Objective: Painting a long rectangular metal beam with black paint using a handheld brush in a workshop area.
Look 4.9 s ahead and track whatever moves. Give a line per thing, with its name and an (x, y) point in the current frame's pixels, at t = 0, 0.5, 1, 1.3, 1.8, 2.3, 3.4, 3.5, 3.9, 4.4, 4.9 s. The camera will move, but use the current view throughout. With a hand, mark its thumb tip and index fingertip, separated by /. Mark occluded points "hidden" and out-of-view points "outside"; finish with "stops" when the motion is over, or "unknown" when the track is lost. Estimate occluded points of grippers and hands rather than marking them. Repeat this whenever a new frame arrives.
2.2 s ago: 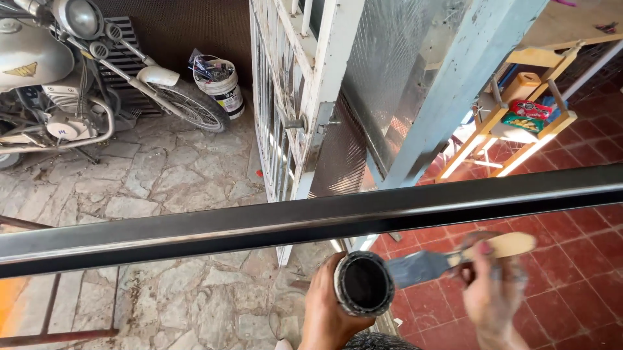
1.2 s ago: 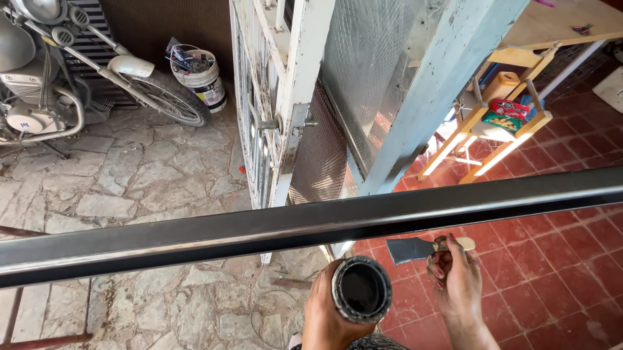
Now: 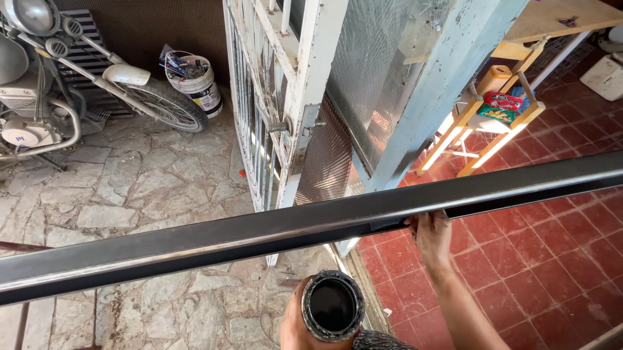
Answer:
jar of black paint: (332, 306) (326, 313) (314, 325) (307, 333) (316, 323) (345, 314) (398, 291) (410, 290) (436, 294) (431, 294) (422, 295)
wooden-handled paintbrush: (407, 223) (417, 220) (403, 222) (417, 218) (399, 222) (377, 229) (507, 250) (497, 264) (461, 274) (483, 264) (469, 223)
left hand: (359, 326)/(313, 277) (353, 329)/(312, 280) (342, 345)/(296, 291) outside/(291, 297) (347, 336)/(301, 293) (377, 324)/(327, 286) (414, 318)/(376, 263) (425, 316)/(385, 261) (448, 325)/(409, 262) (449, 319)/(404, 266) (443, 319)/(394, 269)
right hand: (424, 207)/(417, 218) (429, 210)/(422, 217) (413, 207)/(404, 214) (423, 212)/(416, 209) (405, 217)/(398, 214) (389, 222)/(380, 226) (528, 238)/(511, 243) (511, 249)/(500, 256) (467, 271)/(459, 266) (495, 249)/(482, 262) (485, 215)/(475, 225)

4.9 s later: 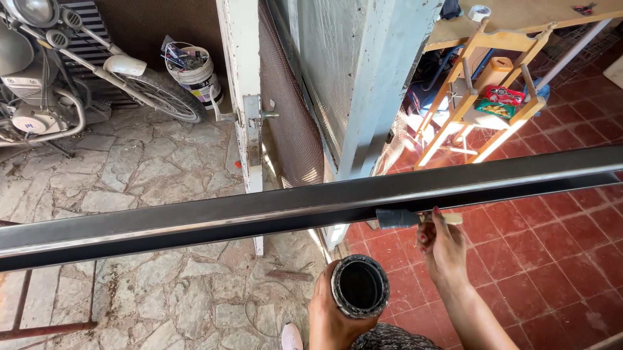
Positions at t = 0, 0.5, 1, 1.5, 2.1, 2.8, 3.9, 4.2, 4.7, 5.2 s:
jar of black paint: (359, 287) (345, 295) (343, 296) (338, 293) (334, 291) (341, 289) (379, 282) (376, 278) (363, 272) (363, 276)
wooden-handled paintbrush: (421, 218) (438, 202) (410, 206) (390, 209) (400, 209) (390, 212) (441, 203) (415, 206) (427, 206) (513, 222)
left hand: (377, 311)/(336, 260) (365, 315)/(325, 267) (357, 322)/(323, 268) (355, 318)/(319, 266) (354, 313)/(318, 266) (359, 311)/(321, 262) (407, 294)/(363, 258) (403, 296)/(356, 255) (385, 293)/(342, 247) (380, 299)/(344, 248)
right hand: (437, 210)/(426, 220) (450, 195)/(440, 203) (425, 189)/(416, 201) (407, 196)/(394, 210) (409, 192)/(405, 202) (406, 203)/(395, 212) (454, 194)/(445, 203) (427, 195)/(418, 204) (445, 193)/(433, 206) (528, 221)/(519, 228)

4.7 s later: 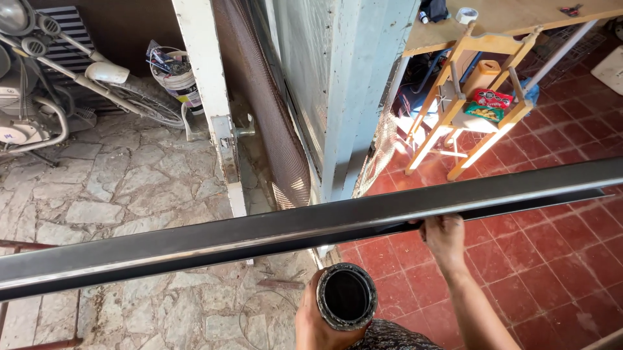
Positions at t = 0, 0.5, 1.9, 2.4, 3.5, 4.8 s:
jar of black paint: (347, 297) (346, 301) (416, 286) (408, 296) (402, 299) (416, 300)
wooden-handled paintbrush: (414, 223) (501, 242) (479, 247) (453, 212) (439, 215) (514, 202)
left hand: (369, 320)/(325, 270) (364, 326)/(327, 271) (435, 308)/(390, 260) (432, 313)/(387, 272) (425, 320)/(378, 274) (437, 323)/(398, 275)
right hand: (433, 209)/(421, 223) (516, 241)/(507, 249) (491, 234)/(484, 245) (464, 204)/(454, 216) (451, 199)/(442, 211) (526, 194)/(518, 207)

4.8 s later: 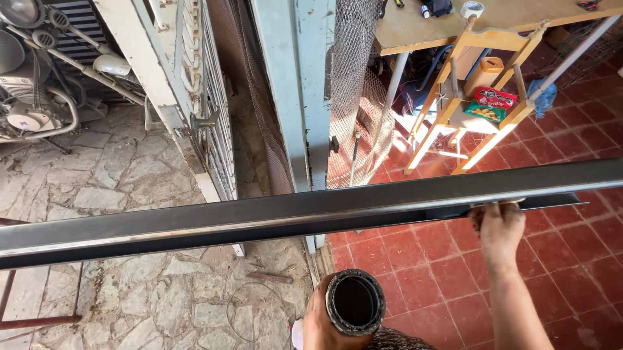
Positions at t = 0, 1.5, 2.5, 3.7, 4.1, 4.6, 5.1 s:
jar of black paint: (354, 302) (431, 289) (432, 295) (386, 282) (379, 280) (378, 284) (339, 299)
wooden-handled paintbrush: (472, 206) (476, 265) (506, 215) (478, 211) (462, 214) (455, 216) (407, 219)
left hand: (371, 327)/(340, 276) (448, 314)/(398, 261) (455, 315)/(403, 270) (405, 306)/(367, 251) (398, 304)/(362, 249) (398, 310)/(364, 253) (365, 311)/(327, 268)
right hand: (485, 197)/(475, 211) (486, 252)/(476, 254) (525, 210)/(505, 222) (496, 198)/(486, 210) (479, 197)/(464, 214) (471, 200)/(456, 215) (421, 213)/(405, 226)

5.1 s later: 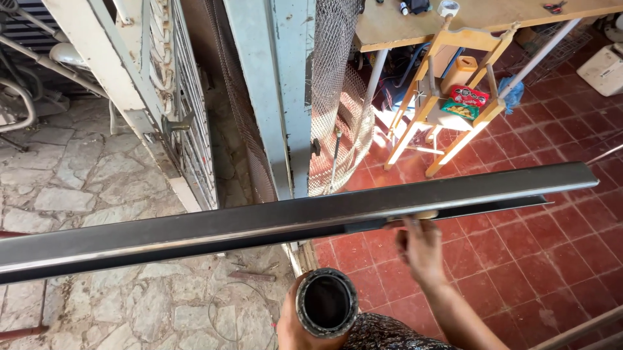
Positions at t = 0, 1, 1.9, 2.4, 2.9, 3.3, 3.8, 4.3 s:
jar of black paint: (326, 303) (355, 296) (396, 277) (396, 272) (382, 277) (378, 276) (385, 278) (384, 280)
wooden-handled paintbrush: (391, 221) (540, 232) (432, 278) (458, 248) (485, 207) (503, 205) (472, 209) (478, 211)
left hand: (352, 315)/(313, 273) (378, 316)/(347, 264) (403, 308)/(377, 241) (400, 302)/(378, 239) (396, 304)/(361, 245) (393, 304)/(359, 245) (400, 305)/(367, 246) (399, 307)/(369, 248)
right hand: (405, 214)/(389, 227) (566, 239)/(548, 232) (430, 278)/(425, 273) (480, 236)/(462, 237) (506, 200)/(493, 208) (519, 198)/(504, 203) (488, 196)/(480, 210) (492, 199)/(485, 206)

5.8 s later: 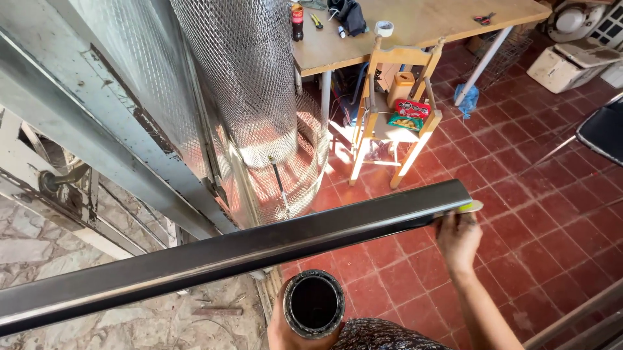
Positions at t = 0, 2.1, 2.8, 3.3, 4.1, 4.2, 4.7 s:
jar of black paint: (313, 304) (311, 316) (316, 317) (313, 329) outside outside (316, 325)
wooden-handled paintbrush: (440, 214) (409, 225) (467, 232) (465, 221) (322, 245) (356, 235) (502, 225)
left hand: (345, 319)/(297, 277) (345, 321)/(307, 289) (347, 331)/(302, 291) (343, 346)/(297, 300) (310, 349)/(251, 331) outside/(256, 325) (341, 347)/(301, 294)
right hand: (451, 209)/(449, 219) (425, 214)/(411, 224) (484, 224)/(477, 228) (477, 215)/(474, 222) (339, 230)/(323, 249) (374, 224)/(363, 234) (523, 225)/(515, 226)

